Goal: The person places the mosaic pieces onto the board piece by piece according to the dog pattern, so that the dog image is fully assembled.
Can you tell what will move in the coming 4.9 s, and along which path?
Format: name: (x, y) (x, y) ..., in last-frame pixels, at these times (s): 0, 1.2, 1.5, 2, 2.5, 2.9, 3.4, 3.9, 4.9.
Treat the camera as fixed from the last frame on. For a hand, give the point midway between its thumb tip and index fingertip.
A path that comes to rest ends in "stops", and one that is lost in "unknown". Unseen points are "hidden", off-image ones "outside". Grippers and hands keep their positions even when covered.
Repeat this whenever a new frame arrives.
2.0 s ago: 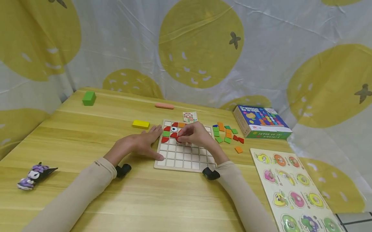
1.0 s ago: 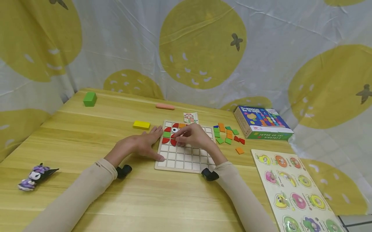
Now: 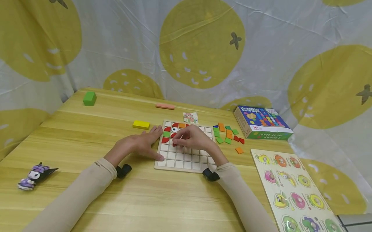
orange square tile: (239, 150) (239, 150) (239, 150) (239, 150) (239, 150) (239, 150) (239, 150) (235, 148) (181, 141)
right hand: (169, 143) (171, 143) (171, 142) (211, 135) (228, 143) (235, 149) (235, 150) (230, 147) (178, 139)

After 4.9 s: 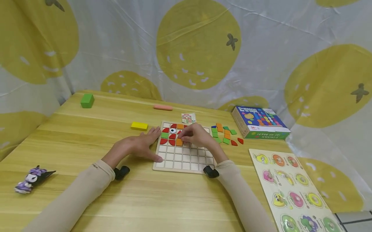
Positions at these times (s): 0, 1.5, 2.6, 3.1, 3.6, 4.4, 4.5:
red quarter-circle tile: (234, 142) (234, 142) (233, 139) (221, 137) (199, 143) (187, 143) (187, 143)
right hand: (176, 140) (222, 134) (230, 143) (216, 140) (195, 141) (185, 140) (185, 139)

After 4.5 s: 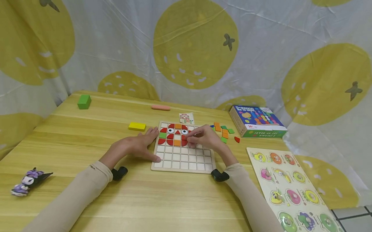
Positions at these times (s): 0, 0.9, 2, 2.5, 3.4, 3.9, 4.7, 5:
red quarter-circle tile: (237, 139) (237, 139) (237, 139) (237, 139) (238, 139) (238, 139) (236, 141) (228, 137)
right hand: (183, 139) (184, 139) (186, 138) (185, 141) (231, 137) (234, 141) (233, 143) (225, 139)

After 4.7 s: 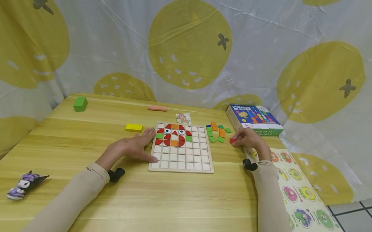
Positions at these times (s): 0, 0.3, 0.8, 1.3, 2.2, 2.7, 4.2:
red quarter-circle tile: (232, 140) (225, 137) (198, 140) (190, 144) stops
right hand: (229, 142) (222, 138) (195, 140) (187, 143) (187, 145) (187, 144) (213, 140)

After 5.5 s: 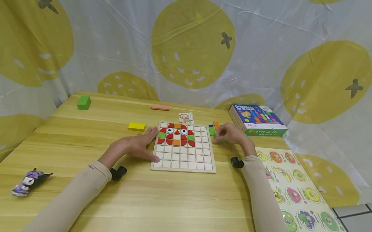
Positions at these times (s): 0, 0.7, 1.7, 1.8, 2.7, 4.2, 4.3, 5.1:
light green square tile: (216, 139) (186, 143) (177, 149) stops
orange square tile: (225, 135) (225, 135) (225, 135) (225, 135) hidden (220, 134) (216, 135) (184, 149)
right hand: (212, 140) (183, 142) (174, 145) (175, 144) (203, 133) (218, 134) (214, 134) (182, 146)

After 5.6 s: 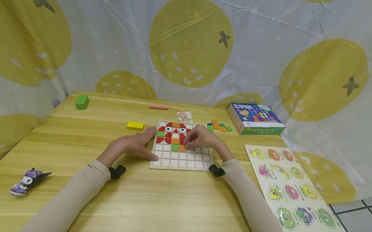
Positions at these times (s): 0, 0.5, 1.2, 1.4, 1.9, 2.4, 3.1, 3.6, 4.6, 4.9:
orange square tile: (223, 129) (223, 129) (223, 129) (223, 129) (224, 131) (220, 134) (195, 142) (191, 149) stops
right hand: (181, 147) (196, 131) (219, 128) (219, 129) (220, 131) (218, 133) (192, 139) (187, 146) (216, 125) (217, 128)

